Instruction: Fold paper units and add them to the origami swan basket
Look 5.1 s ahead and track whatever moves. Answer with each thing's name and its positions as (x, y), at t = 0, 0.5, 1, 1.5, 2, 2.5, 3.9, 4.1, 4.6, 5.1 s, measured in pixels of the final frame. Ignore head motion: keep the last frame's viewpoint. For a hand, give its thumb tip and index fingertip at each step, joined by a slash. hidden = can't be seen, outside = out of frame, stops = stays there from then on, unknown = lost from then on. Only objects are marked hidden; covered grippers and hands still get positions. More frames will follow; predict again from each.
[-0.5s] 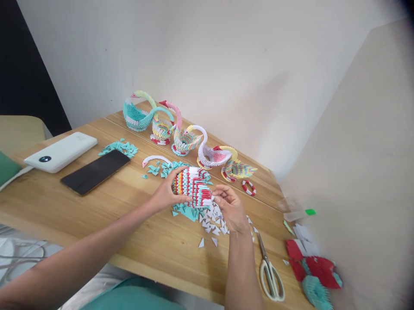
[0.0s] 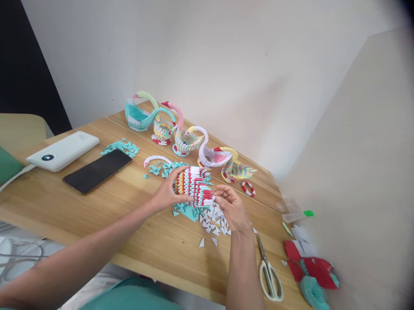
red, white and multicolored origami basket: (193, 185) (191, 183) (189, 179) (188, 178) (176, 174) (153, 194) stops
white folded paper unit: (202, 243) (202, 243) (202, 243) (202, 243) (202, 243) hidden (193, 239) stops
left hand: (193, 199)/(187, 167) (193, 196)/(185, 165) (191, 190)/(181, 163) (191, 189)/(179, 161) (170, 197)/(161, 159) (123, 214)/(124, 189) (194, 236)/(188, 245) (192, 237)/(187, 247) (190, 240)/(187, 246) (190, 234)/(185, 242)
right hand: (215, 197)/(216, 188) (213, 193)/(214, 183) (209, 186)/(207, 186) (204, 185)/(202, 184) (184, 196)/(185, 187) (183, 229)/(181, 218) (197, 240)/(195, 236) (194, 242)/(193, 234) (194, 241)/(190, 237) (193, 239)/(191, 237)

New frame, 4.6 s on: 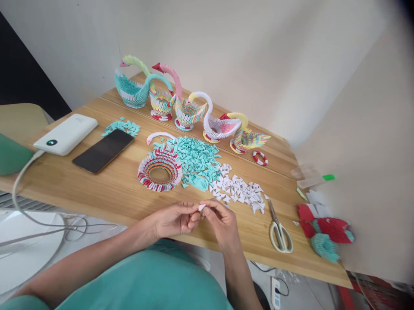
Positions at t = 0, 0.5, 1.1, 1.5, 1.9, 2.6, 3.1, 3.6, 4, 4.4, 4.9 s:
white folded paper unit: (201, 208) (202, 205) (203, 205) (203, 203) (203, 203) (204, 202) (202, 208) (203, 224) (209, 210) (209, 190) (204, 187)
scissors with cream handles: (278, 227) (278, 227) (278, 227) (278, 227) (278, 227) (278, 227) (278, 227) (278, 227) (277, 223) (281, 226) (222, 222)
left hand: (200, 207)/(198, 213) (199, 202)/(196, 209) (205, 206)/(206, 207) (204, 204)/(202, 207) (203, 202)/(201, 208) (203, 202)/(202, 208) (198, 207)/(202, 211) (208, 221)/(203, 222) (216, 209)/(218, 206) (212, 187)/(212, 187) (203, 183)/(206, 184)
right hand: (204, 208)/(200, 205) (203, 207)/(201, 205) (205, 205)/(206, 201) (207, 204)/(205, 200) (207, 203)/(205, 200) (207, 203)/(205, 200) (206, 210)/(202, 208) (210, 220)/(204, 223) (280, 218)/(277, 213) (278, 229)/(282, 223) (226, 233)/(223, 216)

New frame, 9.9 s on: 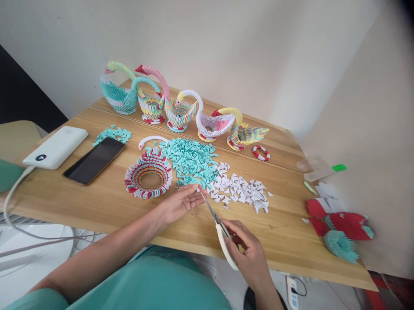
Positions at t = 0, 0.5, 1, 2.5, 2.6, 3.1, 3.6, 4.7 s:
white folded paper unit: (198, 189) (198, 192) (199, 193) (198, 191) (199, 191) (199, 191) hidden (165, 220)
scissors with cream handles: (221, 225) (218, 221) (217, 220) (216, 222) (216, 222) (281, 214) (279, 221) (279, 221)
left hand: (198, 185)/(199, 187) (201, 187)/(201, 189) (202, 187)/(201, 189) (199, 187)/(199, 187) (199, 186)/(199, 187) (200, 186)/(200, 188) (207, 218)/(210, 202) (165, 226)/(168, 225)
right hand: (224, 235)/(218, 222) (224, 233)/(218, 217) (223, 231)/(218, 217) (220, 229)/(214, 215) (218, 230)/(212, 218) (284, 219)/(285, 214) (199, 220)/(197, 215) (168, 218)/(165, 217)

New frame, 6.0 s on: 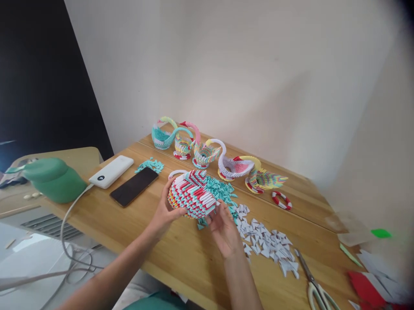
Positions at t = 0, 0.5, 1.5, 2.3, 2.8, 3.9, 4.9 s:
red, white and multicolored origami basket: (190, 195) (192, 198) (193, 200) (193, 200) (192, 198) (189, 194) (211, 182)
left hand: (186, 209)/(177, 179) (192, 216)/(180, 184) (193, 219)/(181, 184) (193, 218)/(182, 185) (193, 215)/(179, 184) (184, 198)/(178, 181) (201, 184)/(198, 170)
right hand: (224, 203)/(220, 201) (225, 205)/(223, 203) (224, 205)/(222, 205) (222, 206)/(219, 206) (224, 203)/(218, 198) (226, 205)/(228, 191) (236, 188)/(231, 178)

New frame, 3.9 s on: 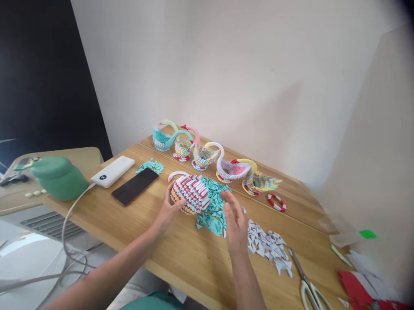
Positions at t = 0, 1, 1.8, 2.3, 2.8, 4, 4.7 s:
red, white and multicolored origami basket: (190, 194) (210, 183) (210, 183) (209, 183) (204, 178) stops
left hand: (185, 197)/(178, 181) (201, 184)/(197, 171) (202, 185)/(197, 171) (202, 185)/(196, 171) (196, 178)/(194, 168) (194, 177)/(197, 171) (193, 177)/(197, 170)
right hand: (224, 204)/(226, 191) (233, 188)/(229, 179) (218, 188)/(217, 181) (227, 182)/(221, 183) (249, 185)/(242, 181) (233, 200)/(228, 198) (231, 199)/(229, 200)

